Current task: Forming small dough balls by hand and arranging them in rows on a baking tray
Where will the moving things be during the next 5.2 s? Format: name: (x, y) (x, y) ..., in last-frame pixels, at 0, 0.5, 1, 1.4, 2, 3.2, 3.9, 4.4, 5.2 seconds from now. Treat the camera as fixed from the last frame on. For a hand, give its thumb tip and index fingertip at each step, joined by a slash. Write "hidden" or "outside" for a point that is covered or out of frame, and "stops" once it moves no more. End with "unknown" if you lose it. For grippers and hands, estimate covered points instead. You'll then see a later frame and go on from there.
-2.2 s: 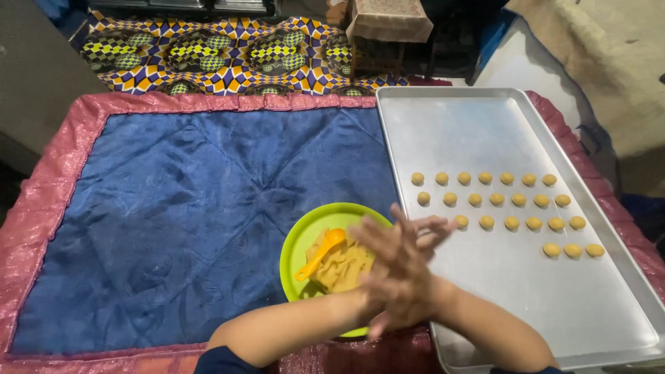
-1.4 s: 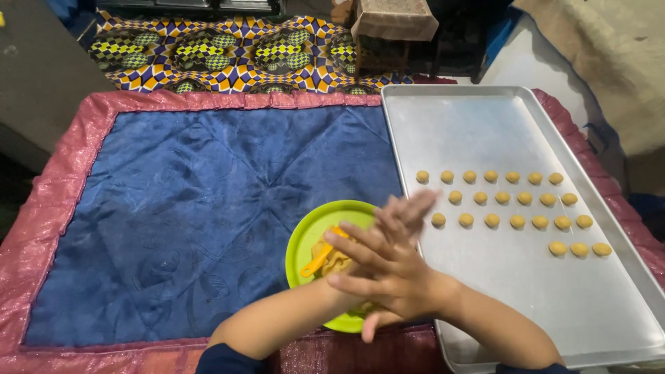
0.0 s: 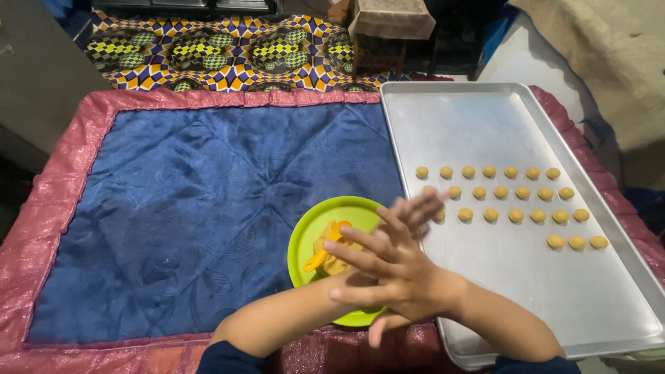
left hand: (400, 201)/(433, 192) (396, 208)/(433, 197) (413, 266)/(438, 241) (412, 225)/(438, 207) (375, 236)/(404, 205) (341, 213)/(374, 196) (416, 255)/(439, 210) (422, 263)/(435, 214) (373, 246)/(419, 210)
right hand: (372, 349)/(325, 296) (375, 339)/(327, 286) (371, 327)/(325, 274) (367, 333)/(324, 282) (367, 311)/(332, 261) (383, 291)/(354, 224) (373, 313)/(333, 259) (379, 287)/(348, 229) (364, 321)/(322, 268)

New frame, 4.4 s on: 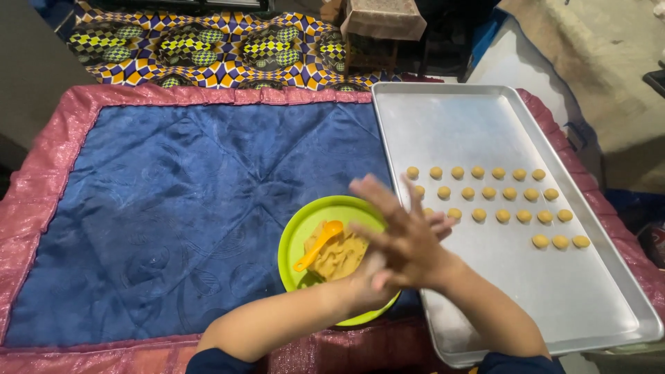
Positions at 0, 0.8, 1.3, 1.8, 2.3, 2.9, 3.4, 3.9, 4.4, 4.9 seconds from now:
left hand: (416, 262)/(428, 213) (366, 245)/(412, 209) (388, 221)/(419, 193) (388, 266)/(415, 221) (420, 256)/(431, 217) (424, 260)/(439, 217) (384, 205)/(419, 191) (396, 234)/(415, 208) (421, 245)/(432, 210) (386, 223)/(410, 193)
right hand: (373, 287)/(343, 228) (359, 321)/(316, 267) (367, 303)/(326, 252) (372, 288)/(340, 232) (374, 280)/(345, 223) (365, 328)/(319, 277) (365, 318)/(326, 261) (369, 285)/(341, 222) (372, 273)/(349, 208) (371, 285)/(340, 227)

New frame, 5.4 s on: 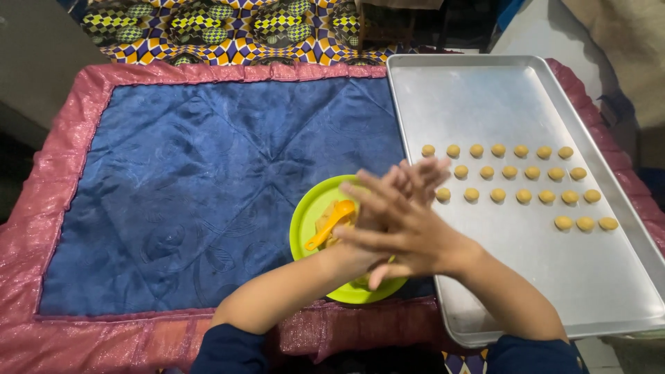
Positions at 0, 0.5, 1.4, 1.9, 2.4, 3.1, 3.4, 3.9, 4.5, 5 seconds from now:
small yellow dough ball: hidden hidden (426, 191) (427, 198) (425, 201) (416, 203) (412, 204) (414, 204) hidden hidden
left hand: (403, 189)/(428, 172) (431, 235)/(446, 193) (419, 198)/(437, 139) (429, 208)/(440, 153) (422, 214)/(436, 167) (421, 216)/(442, 180) (422, 220)/(443, 171) (420, 219)/(441, 166) (418, 220)/(441, 172) (415, 222)/(444, 171)
right hand: (368, 282)/(331, 226) (373, 281)/(336, 232) (411, 198)/(420, 171) (406, 212)/(438, 175) (404, 203)/(434, 194) (410, 197)/(425, 202) (407, 199)/(420, 200) (409, 203)/(420, 208) (407, 208)/(405, 208) (408, 207)/(408, 205)

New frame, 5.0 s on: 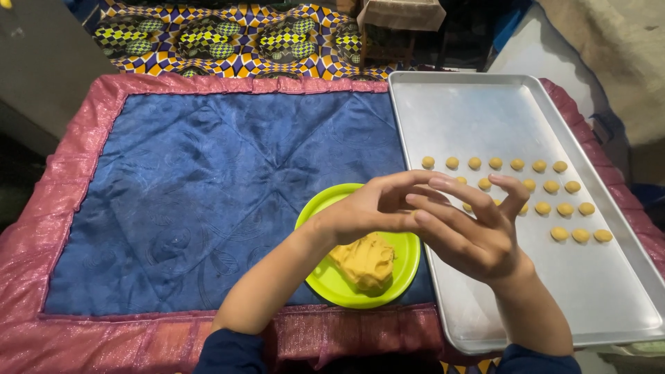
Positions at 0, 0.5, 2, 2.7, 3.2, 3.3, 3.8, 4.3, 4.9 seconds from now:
small yellow dough ball: hidden (414, 215) (522, 183) (587, 220) (557, 218) (556, 218) (560, 218) (528, 225) (528, 225)
orange plastic measuring spoon: hidden hidden hidden hidden hidden hidden (392, 197) (392, 197) (343, 221)
left hand: (418, 230)/(445, 183) (420, 229)/(443, 186) (438, 207)/(457, 166) (463, 217)/(484, 193) (461, 217)/(480, 196) (461, 217)/(480, 196) (467, 220)/(486, 201) (354, 203)/(367, 185) (341, 234)/(337, 220)
right hand: (411, 216)/(411, 213) (411, 216)/(411, 220) (489, 197)/(498, 176) (570, 239)/(573, 218) (545, 231)/(541, 221) (543, 233)/(539, 217) (546, 234)/(548, 220) (536, 226)/(526, 201) (410, 219)/(400, 201)

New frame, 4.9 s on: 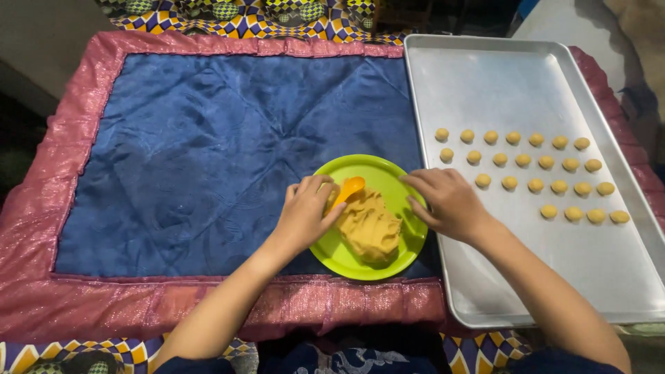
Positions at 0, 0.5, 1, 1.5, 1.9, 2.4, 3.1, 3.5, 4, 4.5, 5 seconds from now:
orange plastic measuring spoon: (344, 194) (328, 172) (326, 172) (324, 173) (322, 170) (322, 171) (327, 173) stops
small piece of yellow dough: hidden hidden hidden hidden (352, 175) (368, 166) (360, 178) (356, 185) (355, 191) (358, 191) (372, 175)
left hand: (342, 207)/(337, 193) (328, 185)/(324, 184) (325, 181)/(323, 183) (324, 181)/(323, 182) (320, 179)/(321, 175) (320, 180)/(322, 175) (325, 182)/(327, 177) stops
right hand: (413, 195)/(404, 176) (366, 174)/(354, 164) (347, 197)/(340, 195) (341, 190)/(337, 183) (353, 177)/(345, 167) (370, 170)/(359, 160) (363, 179)/(350, 171) (360, 189)/(346, 179) (367, 192)/(340, 178) (372, 195)/(342, 175) (369, 180)/(352, 167)

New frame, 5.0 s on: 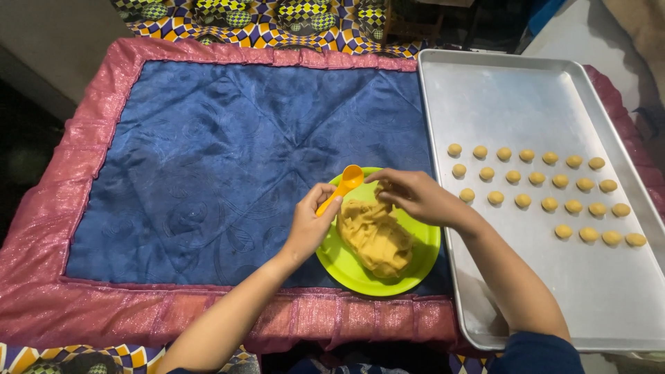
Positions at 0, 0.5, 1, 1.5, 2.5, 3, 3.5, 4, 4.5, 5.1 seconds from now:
orange plastic measuring spoon: (342, 189) (344, 189) (346, 191) (350, 195) (351, 197) (355, 201) (357, 202) (357, 199) (374, 197) (384, 216)
small piece of yellow dough: (386, 190) (393, 181) (398, 211) (410, 209) (434, 196) (439, 192) (434, 191) (426, 201) (421, 197) (404, 203)
left hand: (340, 198)/(342, 195) (342, 199)/(344, 195) (344, 202)/(346, 196) (347, 205)/(349, 199) (347, 206)/(349, 199) (350, 209)/(351, 203) (353, 209)/(355, 203) (353, 207)/(356, 203) (368, 202)/(371, 199) (383, 220)/(386, 214)
right hand: (382, 195)/(365, 181) (389, 189)/(377, 166) (399, 221)/(379, 195) (417, 209)/(399, 200) (422, 201)/(412, 174) (433, 195)/(425, 182) (421, 202)/(418, 179) (424, 203)/(410, 191) (415, 205)/(406, 182) (399, 211)/(393, 179)

